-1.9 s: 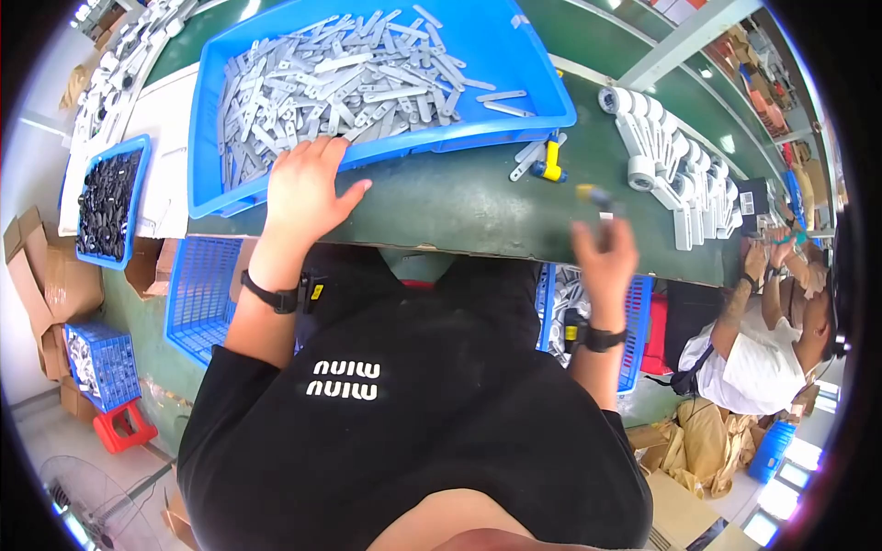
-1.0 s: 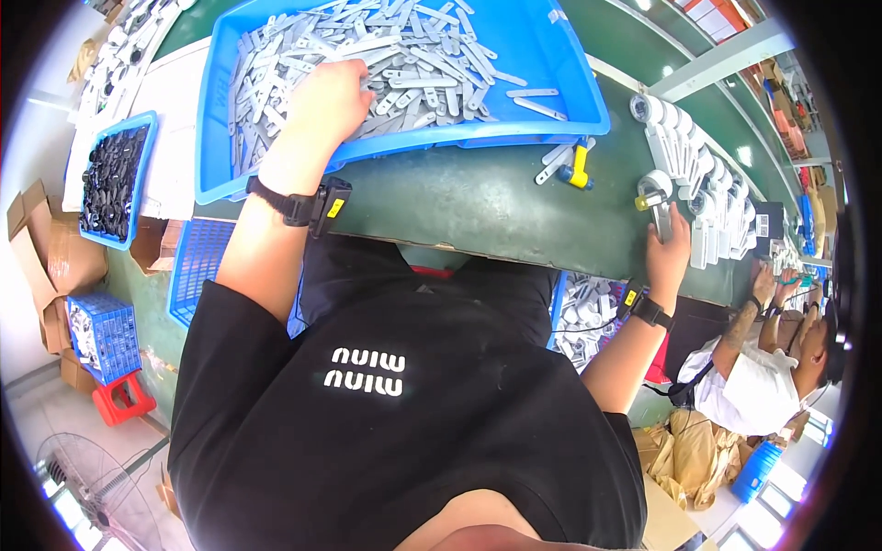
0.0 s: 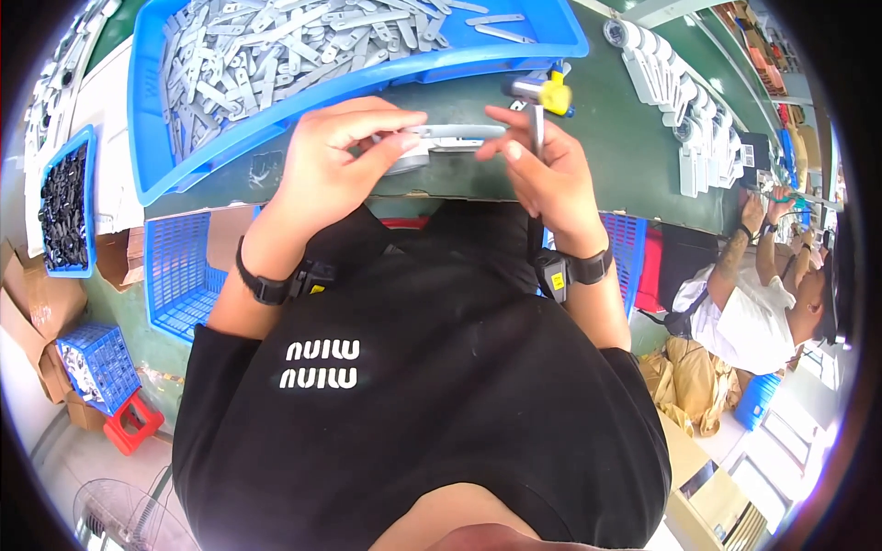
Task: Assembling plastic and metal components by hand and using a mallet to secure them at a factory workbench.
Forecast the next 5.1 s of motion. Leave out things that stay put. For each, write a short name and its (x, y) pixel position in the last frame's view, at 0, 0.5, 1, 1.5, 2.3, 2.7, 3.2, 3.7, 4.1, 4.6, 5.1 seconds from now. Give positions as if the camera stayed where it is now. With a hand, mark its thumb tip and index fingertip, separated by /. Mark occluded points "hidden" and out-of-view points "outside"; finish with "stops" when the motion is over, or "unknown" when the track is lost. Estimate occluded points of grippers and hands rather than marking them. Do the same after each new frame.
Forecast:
mallet with yellow and black head: (537, 127) (549, 127) (523, 126) (519, 130) (508, 129) (515, 138) (536, 170) (578, 168) (575, 183) (677, 231) (612, 168)
white handheld fan body: (427, 146) (453, 141) (435, 139) (441, 140) (448, 133) (457, 137) (448, 136) (447, 137) (493, 132) (482, 126) (479, 125)
gray cover strip: (455, 131) (487, 132) (463, 132) (470, 134) (478, 132) (488, 136) (486, 136) (490, 137) (465, 132) stops
left hand: (404, 131)/(415, 114) (456, 152)/(462, 78) (450, 145)/(454, 89) (454, 148)/(444, 133) (466, 149)/(464, 133) (458, 148)/(462, 137) (456, 148)/(464, 137) (461, 141)/(475, 121) (439, 157)/(460, 147) (441, 145)/(444, 128) (448, 150)/(448, 134)
right hand: (503, 145)/(488, 117) (529, 131)/(509, 127) (500, 130)/(486, 126) (498, 135)/(490, 127) (492, 136)/(491, 133) (521, 145)/(511, 131) (543, 173)/(534, 166) (574, 166)/(556, 156) (568, 201)/(560, 156) (619, 210)/(646, 173) (574, 176)/(575, 146)

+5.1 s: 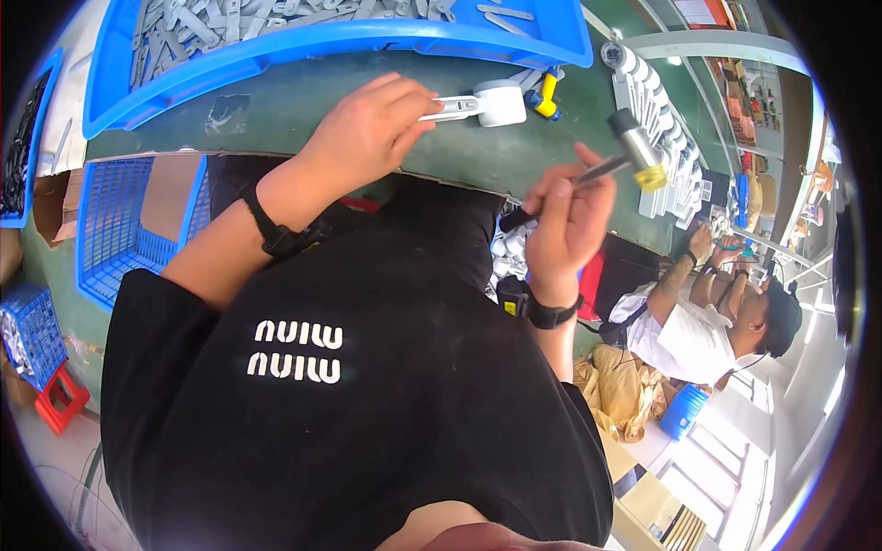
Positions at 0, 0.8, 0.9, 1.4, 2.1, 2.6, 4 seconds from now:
mallet with yellow and black head: (595, 174) (589, 176) (527, 139) (598, 172) (587, 166) (580, 172) (508, 159)
left hand: (428, 126)/(434, 110) (430, 125)/(433, 105) (429, 125)/(431, 105) (432, 129)/(432, 108) (429, 129)/(429, 105) (434, 130)/(433, 68) (433, 136)/(426, 66)
right hand: (557, 174)/(563, 146) (547, 173)/(548, 147) (524, 167)/(520, 149) (544, 178)/(541, 166) (544, 179)/(538, 175) (509, 173)/(512, 160) (477, 176)/(473, 160)

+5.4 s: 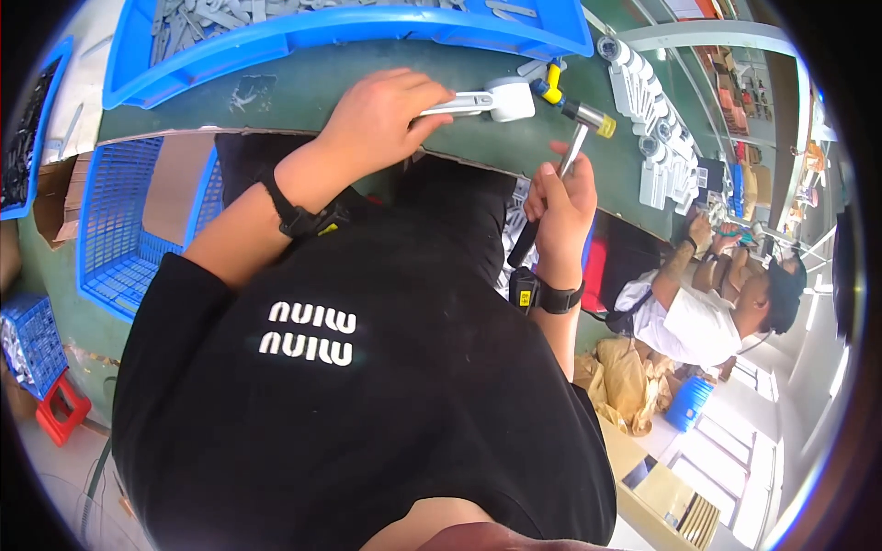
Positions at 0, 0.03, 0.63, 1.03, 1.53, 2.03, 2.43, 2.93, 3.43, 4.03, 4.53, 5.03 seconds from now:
mallet with yellow and black head: (569, 158) (570, 159) (549, 142) (543, 141) (538, 138) (543, 120) (540, 128) (555, 132) (555, 129) (556, 128) (532, 108) (523, 103)
white handheld fan body: (485, 102) (484, 103) (401, 93) (416, 99) (416, 99) (438, 111) (431, 111) (432, 108) (433, 103) (437, 105) (423, 102) (425, 104)
gray cover strip: hidden hidden hidden hidden outside (484, 109) (478, 136) (497, 138) (496, 136) (497, 122) (465, 105) (471, 105)
left hand: (447, 122)/(448, 99) (445, 122)/(447, 97) (489, 129)/(512, 95) outside outside (457, 106)/(463, 93) (440, 120)/(444, 110) (440, 118)/(450, 109) (440, 117)/(458, 110) (450, 117)/(474, 97) (450, 114)/(460, 75) (457, 118)/(446, 99)
right hand: (547, 164)/(555, 146) (546, 164)/(555, 147) (523, 150)/(522, 139) (518, 153)/(517, 144) (513, 150)/(513, 146) (515, 119)/(501, 110) (516, 130)/(504, 127) (532, 132)/(520, 129) (531, 131)/(520, 126) (535, 131)/(525, 121) (505, 112)/(495, 104) (499, 112)/(492, 111)

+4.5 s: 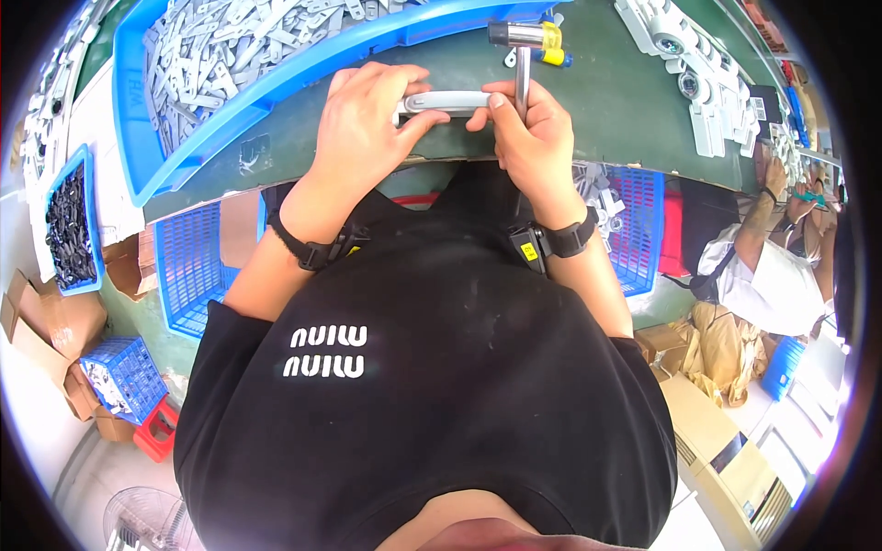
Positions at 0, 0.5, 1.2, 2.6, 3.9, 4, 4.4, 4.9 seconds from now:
mallet with yellow and black head: (522, 80) (516, 75) (512, 80) (531, 136) (580, 141) (563, 133) (546, 122) (549, 107)
white handheld fan body: (413, 107) (420, 108) (431, 105) (423, 96) (480, 87) stops
gray cover strip: (448, 101) (458, 98) (460, 98) (469, 99) (450, 95) (456, 92) stops
left hand: (437, 114)/(427, 74) (444, 118)/(426, 102) (438, 114)/(432, 98) (449, 106)/(448, 100) (429, 114)/(432, 98) (432, 110)/(434, 92) stops
right hand: (494, 94)/(482, 88) (493, 93)/(487, 94) (485, 96)/(484, 99) (539, 159)/(530, 154) (576, 164)/(554, 131) (558, 172)/(539, 142) (533, 149)/(527, 137) (541, 146)/(541, 141)

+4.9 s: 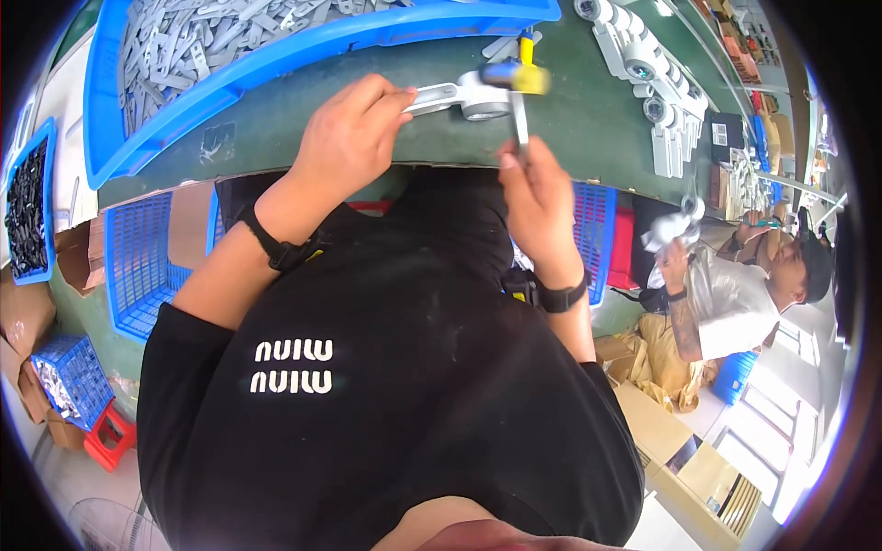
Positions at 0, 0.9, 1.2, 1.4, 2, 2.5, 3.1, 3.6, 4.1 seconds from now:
mallet with yellow and black head: (520, 121) (559, 137) (605, 154) (577, 162) (482, 134) (552, 147) (427, 138) (625, 171) (608, 149)
gray cover strip: (430, 95) (431, 97) (430, 99) (419, 99) (409, 102) (421, 101) (423, 99) (420, 101) (432, 97)
left hand: (404, 113)/(414, 96) (407, 116)/(415, 97) (407, 115)/(414, 93) (409, 115)/(411, 83) (409, 116)/(397, 73) (411, 115)/(393, 60) (409, 118)/(384, 62) (411, 116)/(403, 66) (408, 117)/(412, 98)
right hand: (508, 158)/(508, 154) (511, 155)/(520, 146) (531, 149)/(534, 148) (515, 160)/(519, 155) (483, 160)/(489, 150) (491, 165)/(497, 158) (458, 159)/(453, 148) (542, 158)/(538, 152) (551, 153)/(548, 143)

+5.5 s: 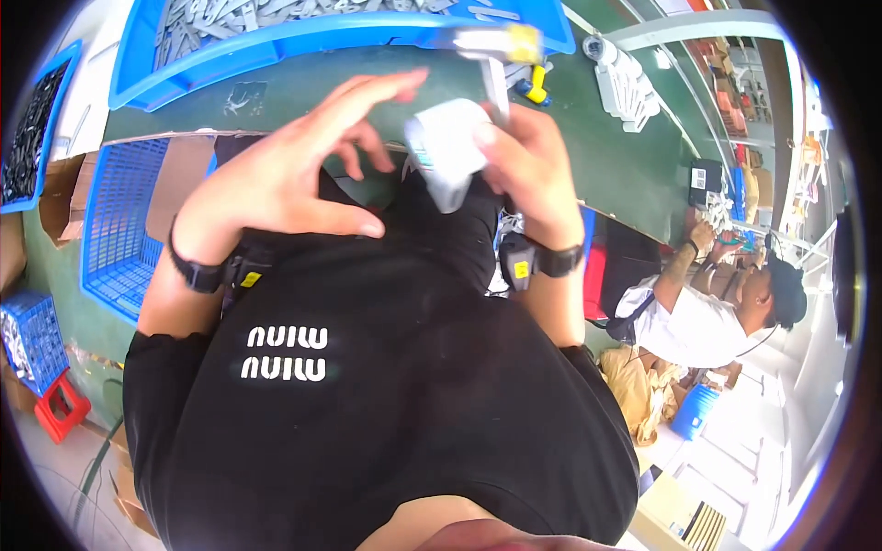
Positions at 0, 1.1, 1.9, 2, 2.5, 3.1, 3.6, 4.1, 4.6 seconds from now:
mallet with yellow and black head: (496, 85) (528, 128) (505, 143) (505, 138) (516, 103) (529, 92) (514, 87) (497, 90) (490, 87)
white handheld fan body: (446, 152) (433, 94) (433, 94) (433, 94) (433, 94) (411, 92) (413, 105) (419, 106) (427, 104)
gray cover strip: hidden hidden hidden hidden (465, 100) (449, 104) stops
left hand: (370, 219)/(402, 90) (395, 66)/(386, 43) outside outside (412, 99)/(427, 92) (426, 111)/(432, 66) (420, 115)/(419, 91) (417, 112)/(415, 97) (415, 106)/(423, 95)
right hand: (467, 133)/(458, 134) (527, 154)/(522, 121) (484, 178)/(481, 149) (488, 180)/(484, 151) (495, 128)/(474, 115) (492, 113)/(487, 113) (482, 111)/(480, 111) (470, 115)/(469, 113) (459, 113)/(465, 115)

